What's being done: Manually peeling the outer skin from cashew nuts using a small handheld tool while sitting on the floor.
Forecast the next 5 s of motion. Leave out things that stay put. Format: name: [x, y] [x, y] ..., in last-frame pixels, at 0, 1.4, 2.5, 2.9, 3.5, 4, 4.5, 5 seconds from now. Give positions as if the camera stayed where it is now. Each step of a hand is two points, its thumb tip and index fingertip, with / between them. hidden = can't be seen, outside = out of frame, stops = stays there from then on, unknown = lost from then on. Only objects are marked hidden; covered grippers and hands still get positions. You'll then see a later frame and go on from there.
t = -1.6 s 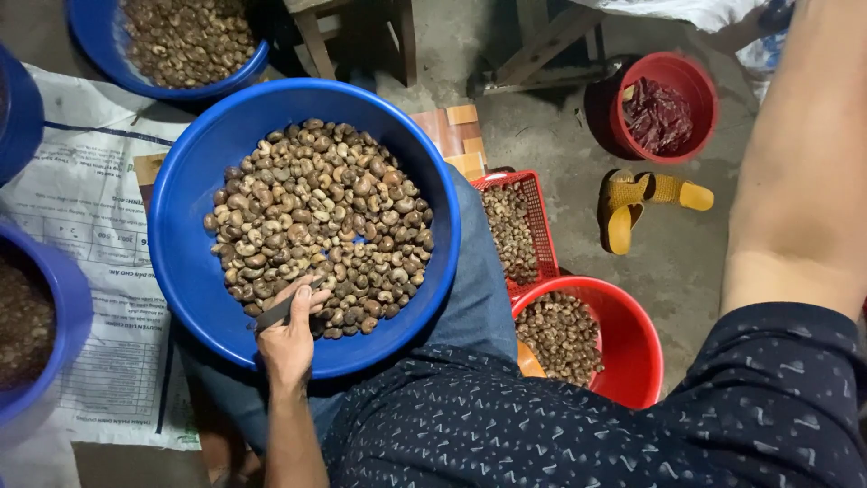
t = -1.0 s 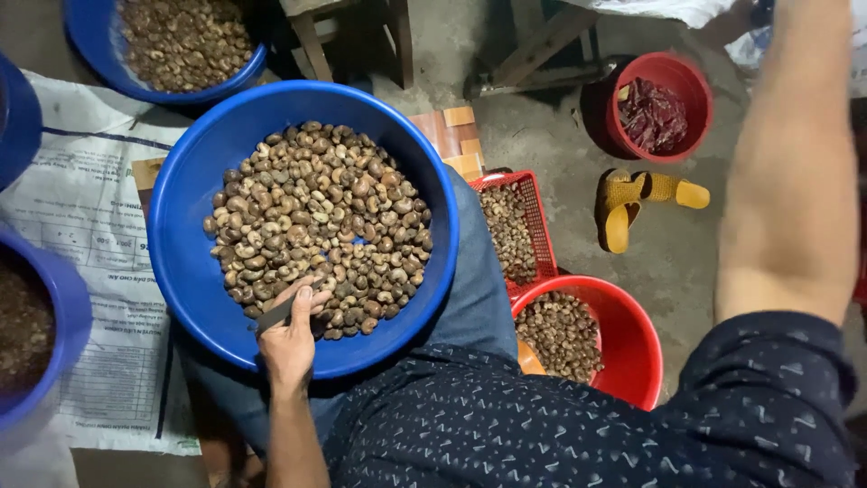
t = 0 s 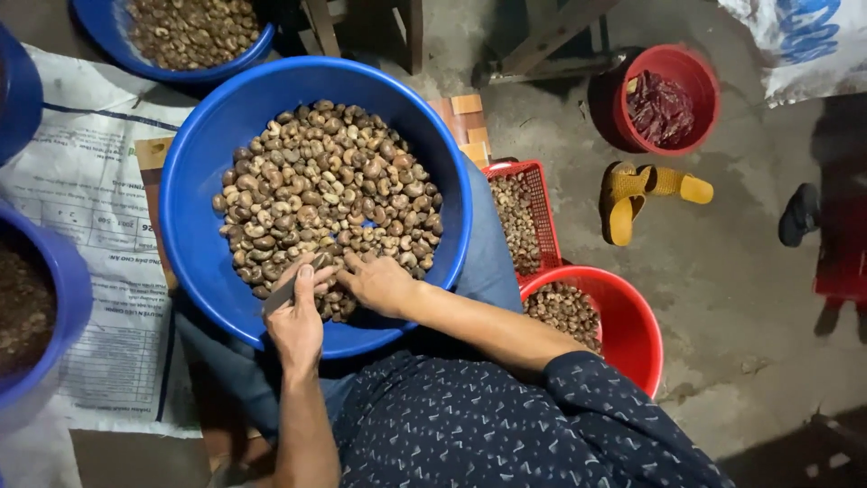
cashew nut: hidden [334, 266] [331, 262] [334, 265] [497, 225] [556, 258] hidden hidden
left hand: [304, 267]/[312, 253] [307, 275]/[316, 260] [314, 274]/[322, 259] [315, 274]/[323, 262] [311, 272]/[326, 262] [314, 269]/[325, 259] [288, 272]/[293, 253] [291, 270]/[297, 253]
right hand: [358, 281]/[343, 272] [341, 261]/[336, 248] [340, 262]/[338, 248] [341, 266]/[341, 254] [489, 234]/[495, 216] [551, 269]/[558, 253] [347, 238]/[338, 227] [354, 234]/[353, 232]

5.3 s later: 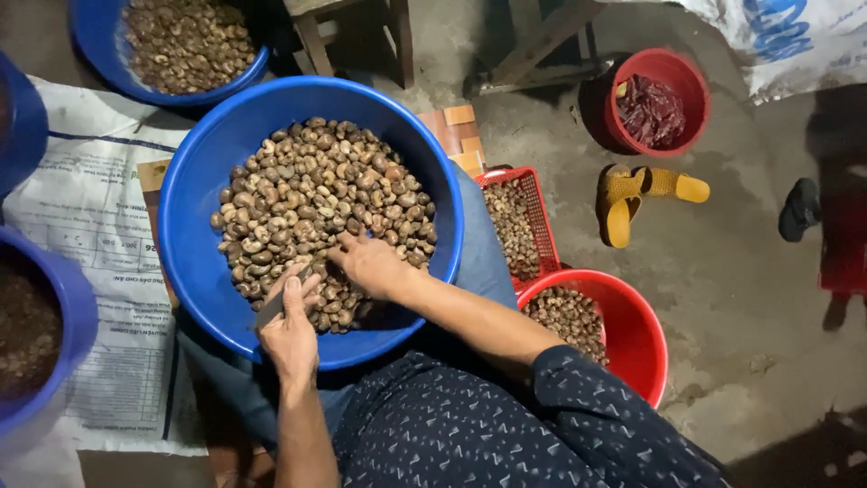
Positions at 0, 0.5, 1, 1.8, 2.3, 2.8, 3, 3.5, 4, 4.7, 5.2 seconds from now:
small peeling knife: [272, 308] [273, 303] [279, 308] [282, 314] [279, 313] [283, 312] [288, 307] [289, 300] [283, 296] [284, 301] [279, 305]
cashew nut: hidden [318, 257] [324, 268] [323, 272] [329, 261] [350, 239] [483, 232] [550, 255] hidden hidden hidden
left hand: [293, 277]/[299, 262] [293, 273]/[297, 260] [300, 280]/[306, 264] [302, 286]/[308, 274] [298, 286]/[307, 268] [306, 284]/[314, 271] [310, 284]/[317, 270] [312, 276]/[320, 267] [309, 269]/[318, 258] [305, 276]/[314, 262] [300, 282]/[306, 268]
right hand: [350, 259]/[335, 251] [328, 264]/[319, 258] [333, 273]/[318, 260] [328, 280]/[332, 275] [331, 273]/[331, 265] [361, 254]/[351, 237] [483, 245]/[478, 222] [541, 260]/[545, 244] [359, 202]/[357, 195] [339, 263]/[331, 249] [333, 269]/[325, 255]

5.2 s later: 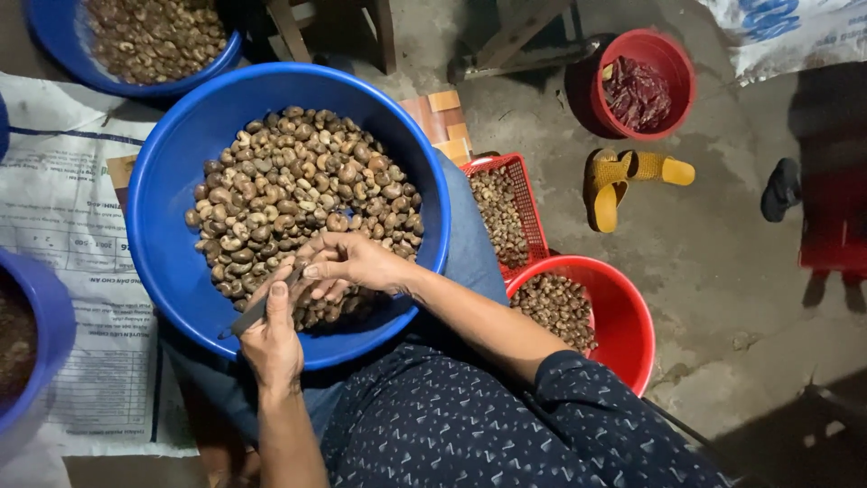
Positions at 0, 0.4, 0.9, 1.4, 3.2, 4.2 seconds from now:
small peeling knife: [256, 310] [263, 297] [282, 285] [272, 296] [266, 314] [265, 313]
cashew nut: [301, 268] [310, 250] [321, 260] [541, 249] hidden hidden
right hand: [312, 270]/[304, 256] [325, 260]/[313, 250] [330, 277]/[316, 262] [532, 260]/[534, 245] outside unknown

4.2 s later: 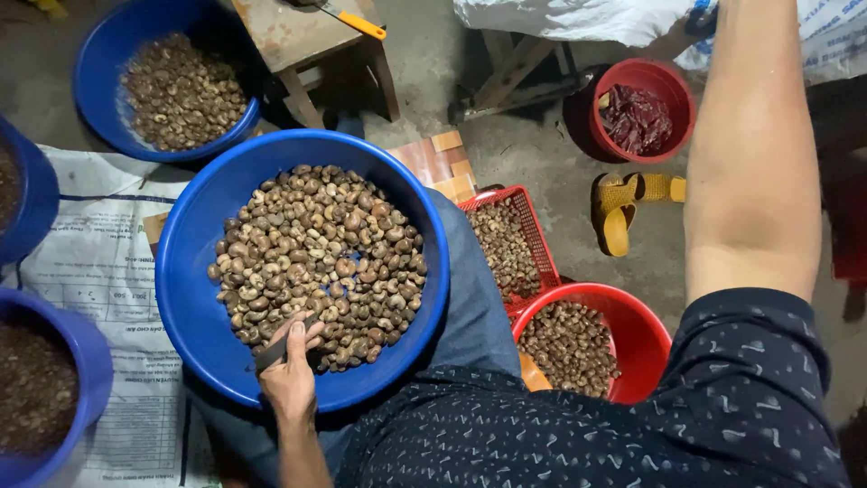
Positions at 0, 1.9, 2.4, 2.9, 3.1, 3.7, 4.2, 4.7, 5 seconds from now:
cashew nut: hidden hidden hidden hidden hidden hidden [316, 292] [304, 308] [306, 300]
left hand: [298, 329]/[302, 316] [299, 327]/[303, 314] [300, 327]/[304, 315] [298, 324]/[301, 309] [279, 324]/[284, 306] [276, 316]/[283, 302] [280, 313]/[285, 301] [284, 322]/[291, 305] [289, 325]/[293, 308]

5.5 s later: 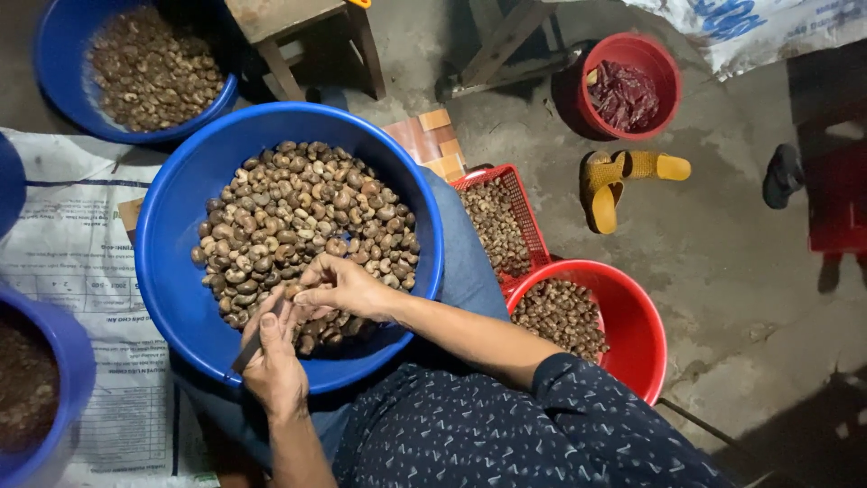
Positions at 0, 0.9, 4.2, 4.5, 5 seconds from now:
small peeling knife: [252, 346] [267, 332] [273, 326] [270, 330] [267, 331]
cashew nut: [293, 291] [549, 282] hidden hidden hidden
left hand: [271, 320]/[277, 300] [285, 309]/[291, 291] [298, 305]/[306, 295] [292, 308]/[300, 293] [288, 308]/[295, 293]
right hand: [305, 298]/[306, 284] [544, 281]/[554, 274] outside [374, 233]/[358, 223] [358, 278]/[349, 265]

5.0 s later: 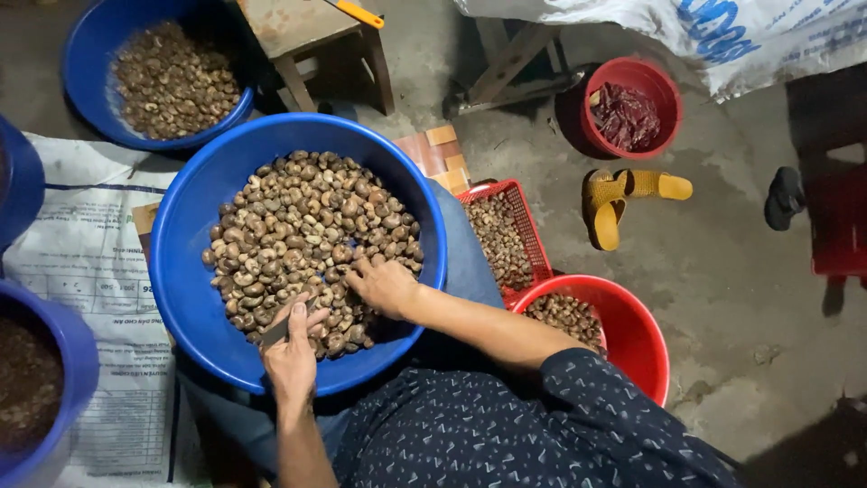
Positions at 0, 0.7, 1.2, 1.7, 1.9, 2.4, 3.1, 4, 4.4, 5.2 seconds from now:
small peeling knife: [278, 331] [279, 331] [286, 332] [283, 337] [288, 335] [286, 320] [301, 321] [292, 332] [287, 330] [294, 323]
cashew nut: hidden [318, 287] [329, 297] [331, 298] [332, 297] [338, 284] [346, 290] [342, 296] [338, 289] [335, 281]
left hand: [299, 309]/[305, 295] [296, 310]/[299, 292] [308, 311]/[313, 293] [305, 316]/[317, 297] [308, 316]/[317, 298] [297, 308]/[314, 288] [310, 309]/[321, 294] [320, 308]/[328, 297] stops
right hand: [366, 283]/[357, 271] [332, 291]/[326, 281] [335, 301]/[327, 291] [339, 305]/[331, 292] [342, 305]/[333, 293] [346, 295]/[336, 283] [350, 303]/[342, 288] [348, 305]/[342, 286] [344, 293]/[336, 279] [342, 282]/[336, 281]

